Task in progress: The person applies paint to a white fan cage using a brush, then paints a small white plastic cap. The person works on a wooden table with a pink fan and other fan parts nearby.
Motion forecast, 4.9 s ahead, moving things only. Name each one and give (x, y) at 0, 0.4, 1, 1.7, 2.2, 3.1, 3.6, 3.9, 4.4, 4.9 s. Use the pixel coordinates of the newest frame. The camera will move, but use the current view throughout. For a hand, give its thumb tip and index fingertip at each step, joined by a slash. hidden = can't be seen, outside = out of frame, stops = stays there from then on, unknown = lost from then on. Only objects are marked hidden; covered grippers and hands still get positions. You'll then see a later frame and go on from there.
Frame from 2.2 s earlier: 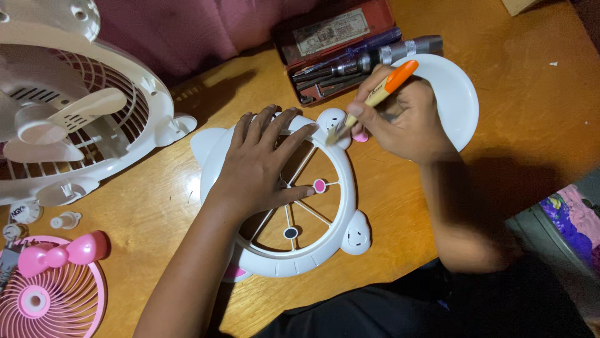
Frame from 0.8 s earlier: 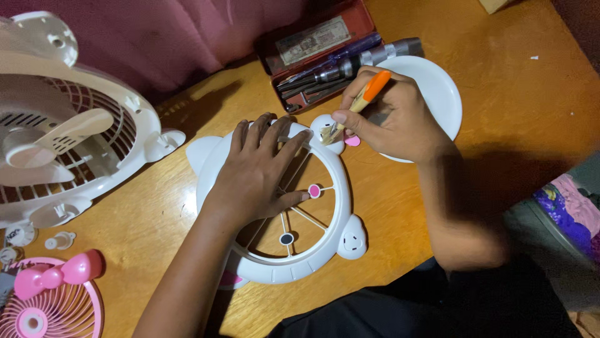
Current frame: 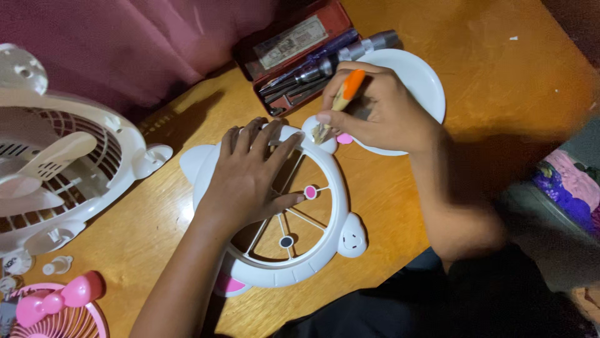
white cat-shaped fan cage: (273, 203) (272, 204) (272, 205) (272, 204) (271, 206) (270, 219) (249, 221) (240, 212) (235, 217) (242, 215)
left hand: (301, 200)/(295, 133) (300, 202)/(297, 134) (302, 202)/(298, 134) (303, 202)/(297, 134) (301, 203)/(297, 135) (286, 188)/(279, 142) (213, 171)/(228, 139) (193, 177)/(182, 139) (283, 213)/(285, 152) (266, 187)/(272, 141)
right hand: (319, 121)/(328, 109) (327, 112)/(338, 108) (326, 112)/(335, 107) (324, 112)/(337, 107) (323, 126)/(334, 123) (321, 114)/(330, 109) (319, 106)/(330, 104) (317, 103)/(323, 99) (321, 109)/(324, 103) (320, 106)/(328, 103)

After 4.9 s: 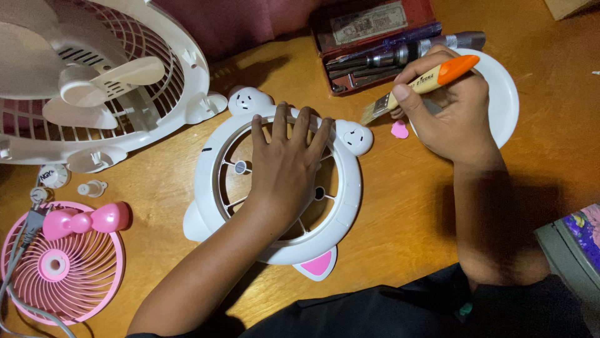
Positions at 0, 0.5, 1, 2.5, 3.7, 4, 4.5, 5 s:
white cat-shaped fan cage: (279, 182) (285, 184) (287, 189) (308, 192) (306, 183) stops
orange-tipped wooden paintbrush: (418, 87) (413, 98) (408, 99) (410, 78) (390, 97) (389, 101) (396, 97) (385, 109)
left hand: (309, 161)/(327, 115) (321, 154)/(329, 113) (322, 163)/(324, 121) (331, 148)/(312, 111) (331, 155)/(317, 94) stops
right hand: (395, 88)/(402, 88) (390, 100)/(393, 98) (384, 101)/(392, 101) (387, 76)/(397, 79) (364, 99)/(375, 96) (362, 109)/(375, 102) (380, 99)/(385, 99) (359, 110)/(370, 108)

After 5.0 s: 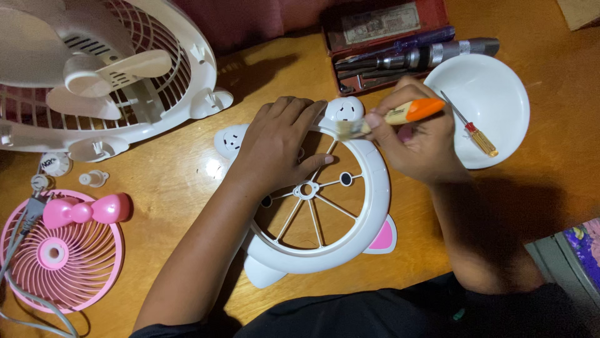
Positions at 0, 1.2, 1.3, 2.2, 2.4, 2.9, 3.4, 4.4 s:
orange-tipped wooden paintbrush: (390, 118) (401, 104) (402, 102) (405, 99) (399, 104) (406, 96) (393, 107) (368, 113)
left hand: (333, 162)/(321, 99) (321, 142)/(325, 117) (305, 143)/(327, 119) (299, 143)/(326, 123) (297, 146)/(326, 121) (301, 145)/(318, 120) (302, 136)/(311, 110) (306, 129)/(306, 107)
right hand: (363, 118)/(375, 117) (382, 96)/(388, 96) (382, 97)/(390, 97) (386, 93)/(394, 93) (379, 100)/(386, 99) (387, 89)/(395, 89) (372, 104)/(379, 100) (353, 115)/(353, 104)

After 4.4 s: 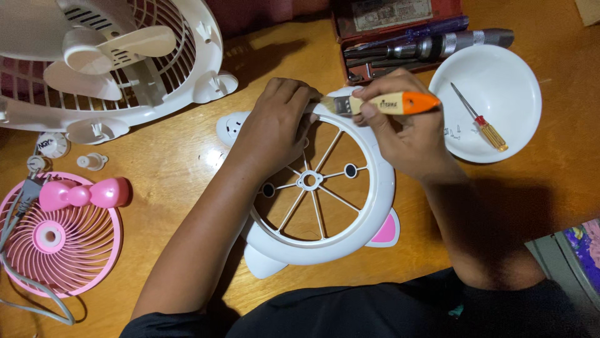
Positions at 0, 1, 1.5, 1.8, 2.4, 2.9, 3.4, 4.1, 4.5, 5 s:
orange-tipped wooden paintbrush: (380, 104) (380, 84) (366, 89) (372, 86) (390, 87) (375, 94) (361, 104) (370, 105) (358, 108) (361, 107)
right hand: (364, 106)/(364, 94) (363, 82)/(367, 80) (352, 87)/(355, 80) (354, 87)/(360, 80) (378, 88)/(378, 81) (360, 93)/(362, 86) (345, 104)/(348, 98) (352, 105)/(356, 97) (343, 108)/(346, 102) (344, 109)/(348, 102)

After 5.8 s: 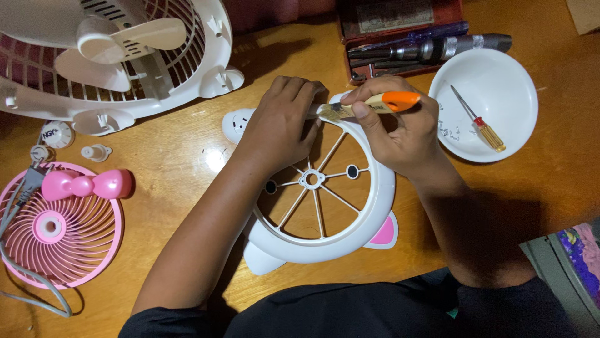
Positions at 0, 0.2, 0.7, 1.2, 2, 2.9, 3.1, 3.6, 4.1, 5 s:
orange-tipped wooden paintbrush: (369, 106) (378, 103) (379, 101) (376, 104) (381, 105) (406, 92) (410, 89) (401, 104) (360, 120) (312, 145)
left hand: (318, 125)/(320, 89) (317, 127)/(321, 90) (317, 126)/(321, 89) (317, 125)/(321, 88) (317, 127)/(319, 88) (316, 125)/(319, 86) (315, 126)/(320, 90) (318, 126)/(321, 91) (303, 110)/(315, 88) (250, 137)/(261, 110)
right hand: (354, 103)/(360, 98) (363, 97)/(366, 91) (366, 97)/(368, 90) (362, 101)/(366, 94) (366, 102)/(368, 96) (390, 89)/(391, 92) (396, 84)/(396, 83) (385, 98)/(384, 98) (341, 120)/(352, 112) (305, 155)/(305, 146)

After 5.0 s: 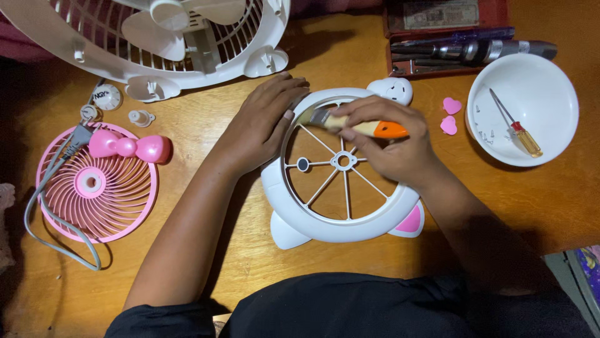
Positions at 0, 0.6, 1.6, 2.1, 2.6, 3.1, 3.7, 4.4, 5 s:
orange-tipped wooden paintbrush: (352, 125) (377, 117) (413, 83) (413, 85) (411, 86) (408, 87) (407, 88) (404, 92) (373, 126)
left hand: (290, 113)/(304, 88) (287, 139)/(304, 90) (305, 131)/(332, 93) (307, 126)/(332, 92) (306, 125)/(332, 91) (301, 123)/(331, 91) (298, 126)/(325, 97) (300, 125)/(325, 91) (299, 126)/(308, 90)
right hand: (344, 134)/(347, 125) (368, 128)/(365, 112) (417, 72)/(417, 71) (418, 72)/(417, 72) (415, 75)/(415, 74) (412, 76)/(409, 76) (411, 78)/(409, 78) (402, 88)/(405, 83) (364, 125)/(368, 122)

